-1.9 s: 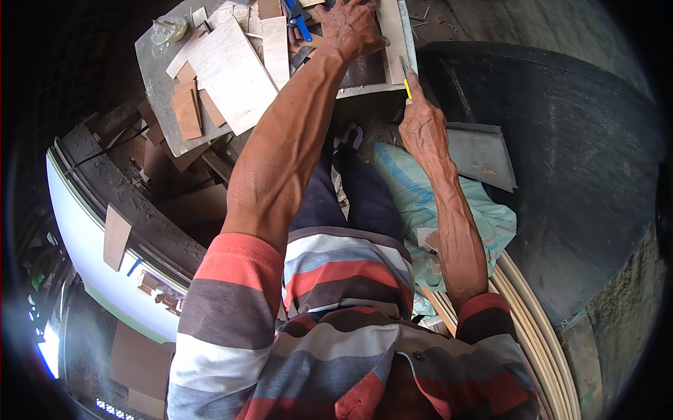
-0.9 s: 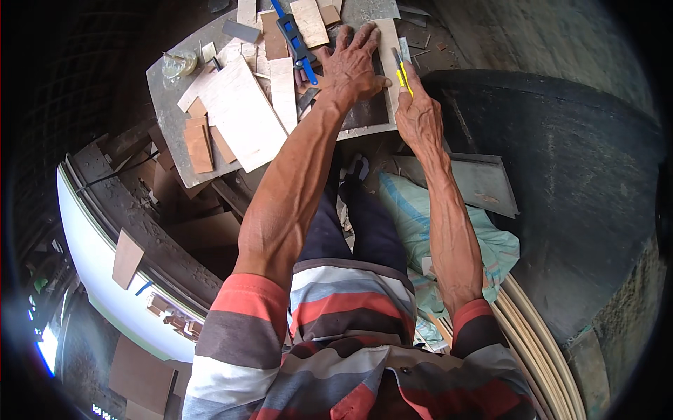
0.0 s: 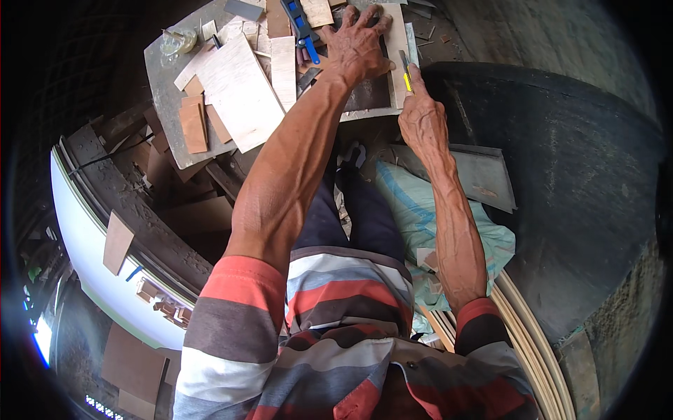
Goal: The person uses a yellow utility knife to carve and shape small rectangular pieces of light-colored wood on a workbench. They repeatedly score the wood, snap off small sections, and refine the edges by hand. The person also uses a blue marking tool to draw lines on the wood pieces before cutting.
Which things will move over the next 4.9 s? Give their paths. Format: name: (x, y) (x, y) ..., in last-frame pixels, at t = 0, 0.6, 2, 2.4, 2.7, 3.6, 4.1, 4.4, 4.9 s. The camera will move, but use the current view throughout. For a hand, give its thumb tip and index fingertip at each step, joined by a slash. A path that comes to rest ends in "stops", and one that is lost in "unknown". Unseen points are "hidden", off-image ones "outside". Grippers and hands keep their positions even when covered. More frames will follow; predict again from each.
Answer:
yellow utility knife: (407, 78) (408, 99) (426, 130) (408, 37) (402, 32) (402, 58) (408, 85) (408, 95) (411, 118)
right hand: (408, 97)/(410, 68) (410, 128)/(413, 90) (427, 144)/(437, 114) (410, 51)/(413, 25) (404, 44)/(405, 19) (402, 82)/(407, 54) (411, 113)/(415, 77) (410, 123)/(414, 87) (413, 143)/(418, 109)

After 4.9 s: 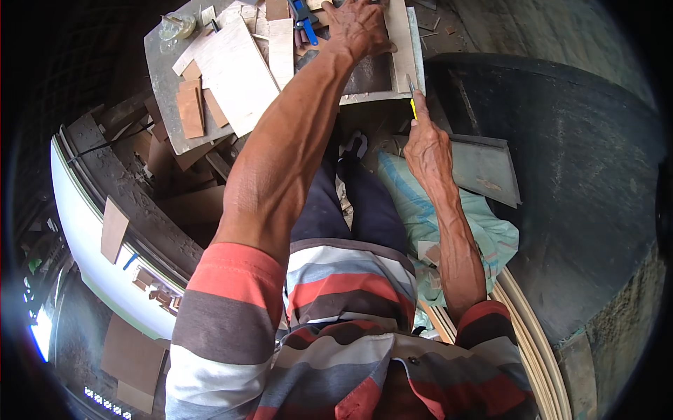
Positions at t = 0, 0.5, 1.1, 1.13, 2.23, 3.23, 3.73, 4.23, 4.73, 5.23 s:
yellow utility knife: (413, 104) (424, 126) (403, 17) (402, 17) (443, 57) hidden hidden hidden hidden (404, 50)
light wood strip: (402, 44) (401, 42) (396, 40) (395, 40) (405, 40) (361, 36) (414, 14) (448, 42) (390, 56) (316, 26)
left hand: (393, 48)/outside (391, 45)/outside (388, 51)/(384, 4) (388, 51)/(383, 4) (402, 40)/outside (363, 22)/(345, 12) outside outside outside (302, 18)/(320, 43)
right hand: (415, 129)/(420, 95) (426, 148)/(436, 118) (403, 30)/(406, 4) (403, 31)/(406, 4) (428, 65)/(433, 75) outside/(373, 8) outside outside/(462, 24) outside/(376, 1) outside/(328, 12)

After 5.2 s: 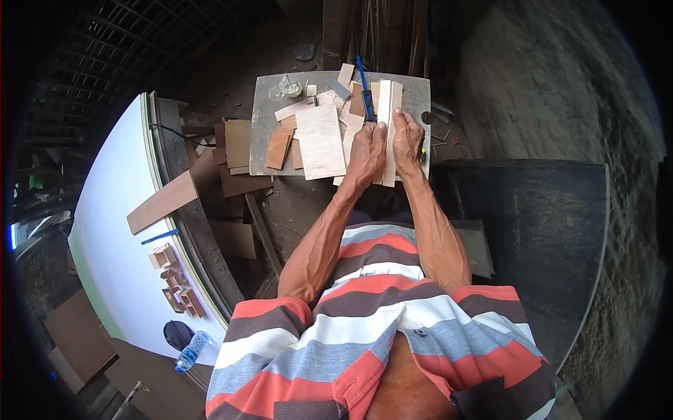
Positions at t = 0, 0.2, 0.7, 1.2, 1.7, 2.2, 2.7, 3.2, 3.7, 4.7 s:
yellow utility knife: (424, 150) (424, 150) (424, 150) (401, 135) (414, 130) (386, 124) (449, 176) (384, 128) (393, 128) (380, 122)
light wood strip: (384, 128) (376, 125) (370, 151) (366, 140) (357, 134) (368, 121) (368, 93) (363, 138) (353, 140) (341, 128)
light wood strip offcut: hidden hidden (371, 129) (405, 113) (389, 104) (408, 95) (403, 71) (383, 103) (390, 125) (364, 101)
left hand: (381, 123)/(383, 138) (372, 126)/(375, 139) (356, 98)/(357, 99) (347, 98)/(346, 102) (327, 97)/(326, 97) (353, 93)/(351, 94) (331, 52)/(328, 52) (330, 93)/(330, 97) (317, 103)/(317, 109) (334, 111)/(345, 112)
right hand: (397, 110)/(390, 122) (389, 108)/(385, 122) (376, 129)/(375, 137) (412, 143)/(421, 138) (410, 138)/(417, 135) (392, 140)/(394, 123) (446, 183)/(450, 183) (379, 141)/(378, 138) (386, 138)/(393, 139) (382, 133)/(375, 135)

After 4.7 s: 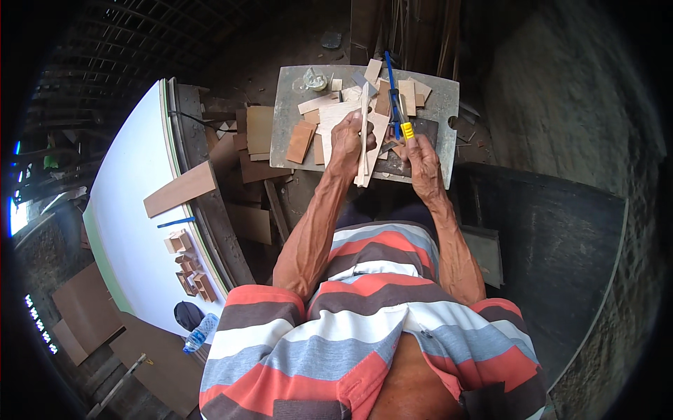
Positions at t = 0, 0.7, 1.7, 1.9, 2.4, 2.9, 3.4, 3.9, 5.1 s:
yellow utility knife: (406, 128) (403, 134) (410, 162) (423, 154) (391, 167) (382, 168) (388, 168) (428, 139) (415, 156)
light wood strip: (365, 130) (363, 156) (371, 133) (367, 124) (362, 121) (360, 126) (365, 125) (352, 132) (375, 177)
left hand: (359, 112)/(370, 113) (368, 129)/(375, 119) (367, 125)/(348, 111) (362, 122)/(355, 114) (356, 120)/(366, 117) (353, 126)/(362, 116) (356, 124)/(365, 117) (361, 133)/(371, 128) (380, 151)/(388, 143)
right hand: (407, 140)/(399, 141) (395, 138)/(401, 130) (408, 149)/(396, 158) (405, 157)/(402, 154) (386, 165)/(392, 173) (375, 169)/(389, 172) (380, 171)/(392, 170) (409, 140)/(404, 138) (403, 157)/(419, 159)

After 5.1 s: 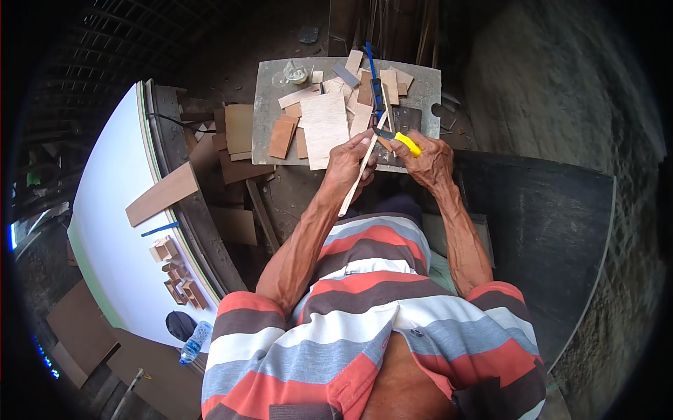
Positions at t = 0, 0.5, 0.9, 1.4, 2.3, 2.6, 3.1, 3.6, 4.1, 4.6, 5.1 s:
yellow utility knife: (404, 142) (405, 141) (401, 141) (420, 130) (361, 127) (355, 114) (351, 120) stops
light wood strip: (363, 166) (360, 167) (359, 166) (346, 165) (320, 164) (314, 162) (313, 174) stops
light wood strip offcut: (389, 111) (389, 111) (389, 111) (389, 111) (389, 111) (389, 111) (389, 111) (398, 119) (401, 123) (404, 126) (407, 129)
left hand: (367, 139)/(374, 131) (365, 143)/(373, 133) (362, 141)/(370, 131) (350, 138)/(361, 130) (317, 154)/(322, 146) (312, 153)/(320, 147) (314, 166)/(322, 163) (318, 170)/(323, 169) (325, 167)/(326, 164) (323, 169)/(326, 167) (318, 163)/(324, 167)
right hand: (391, 144)/(406, 146) (402, 137)/(415, 145) (389, 143)/(402, 146) (412, 130)/(425, 137) (360, 138)/(367, 132) (354, 124)/(366, 119) (396, 108)/(400, 110) (397, 111)/(409, 108) (394, 121)/(400, 114) (384, 120)/(391, 115) (377, 117)/(382, 120)

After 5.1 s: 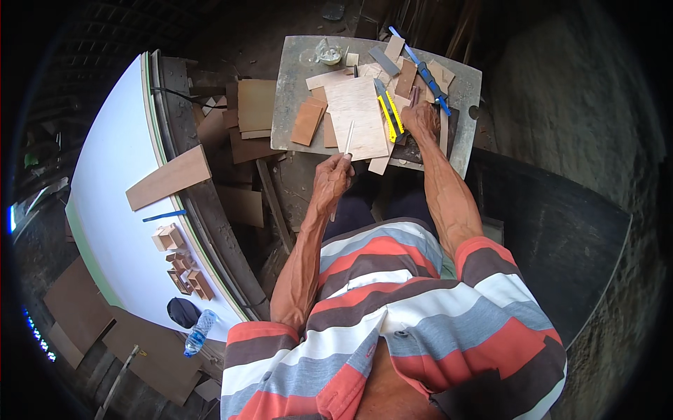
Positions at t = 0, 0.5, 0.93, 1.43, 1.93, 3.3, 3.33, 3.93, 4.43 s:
light wood strip: (342, 169) (342, 172) (363, 172) (418, 183) (433, 185) (445, 185) (449, 189) (473, 201) (481, 187)
reddish-brown sandpaper stick: (415, 98) (414, 99) (426, 113) (468, 167) (520, 186) (514, 189) (518, 194) (530, 200) (523, 180)
left hand: (349, 156)/(354, 160) (349, 158)/(353, 164) (370, 153)/(377, 152) (436, 171)/(440, 174) (445, 171)/(450, 172) (442, 179)/(457, 182) (451, 185)/(467, 194) (477, 188)/(483, 193) (476, 200)/(477, 173)
right hand: (411, 110)/(415, 113) (411, 114)/(417, 115) (432, 121)/(426, 111) (464, 159)/(452, 136) (495, 170)/(500, 144) (489, 171)/(484, 144) (493, 172)/(488, 146) (488, 185)/(497, 161) (506, 168)/(505, 150)

